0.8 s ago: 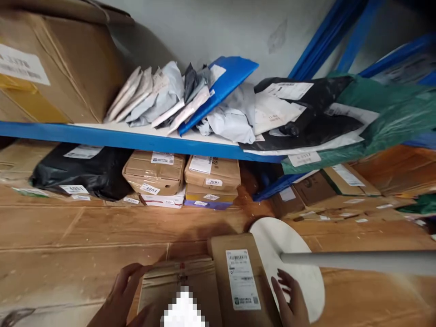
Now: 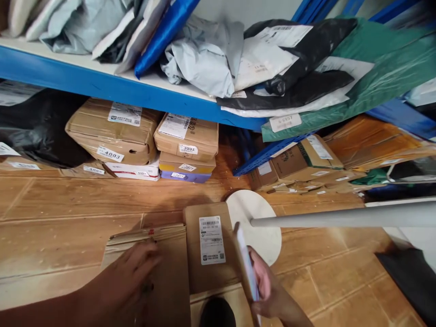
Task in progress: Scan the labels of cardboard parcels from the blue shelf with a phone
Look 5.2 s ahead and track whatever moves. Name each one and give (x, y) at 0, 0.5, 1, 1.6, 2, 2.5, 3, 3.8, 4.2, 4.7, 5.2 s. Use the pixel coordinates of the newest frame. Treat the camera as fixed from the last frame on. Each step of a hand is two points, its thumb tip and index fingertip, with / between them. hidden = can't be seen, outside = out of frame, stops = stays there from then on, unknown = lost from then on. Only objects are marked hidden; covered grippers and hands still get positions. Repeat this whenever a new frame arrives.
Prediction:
brown cardboard box with white shipping label: (213, 247) (213, 247) (213, 247) (213, 247) (213, 247) (213, 247) (213, 247) (212, 246) (228, 262) (118, 277) outside
cardboard box with red-printed tape: (151, 277) (151, 277) (151, 277) (151, 277) (151, 277) (151, 277) (151, 277) (151, 277) (151, 277) (144, 289) (137, 303)
smartphone: (247, 271) (246, 251) (249, 249) (248, 249) (247, 248) (244, 245) (244, 244) (261, 269) (260, 282) (227, 276) hidden
left hand: (131, 278)/(162, 260) (206, 288)/(207, 250) (209, 279)/(212, 243) (210, 279)/(211, 244) (210, 278)/(211, 243) (211, 269)/(216, 239) (206, 252)/(215, 237) (211, 213)/(210, 212) (238, 240)/(233, 211) (121, 219)/(138, 201) outside
right hand: (255, 305)/(234, 247) (266, 244)/(240, 229) (251, 280)/(245, 229) (249, 278)/(245, 229) (249, 276)/(244, 229) (246, 272)/(242, 228) (246, 274)/(241, 228) (263, 266)/(249, 260) (258, 276)/(246, 260) (229, 282)/(220, 264) (180, 261)/(182, 236)

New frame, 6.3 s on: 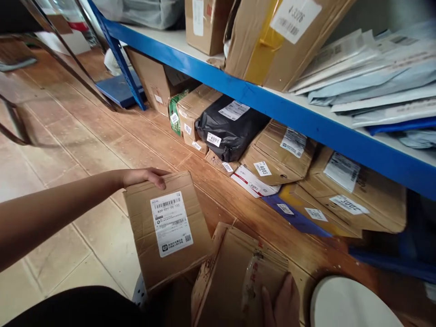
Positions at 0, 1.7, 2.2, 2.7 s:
cardboard box with red-printed tape: (242, 283) hidden (247, 278) (271, 261)

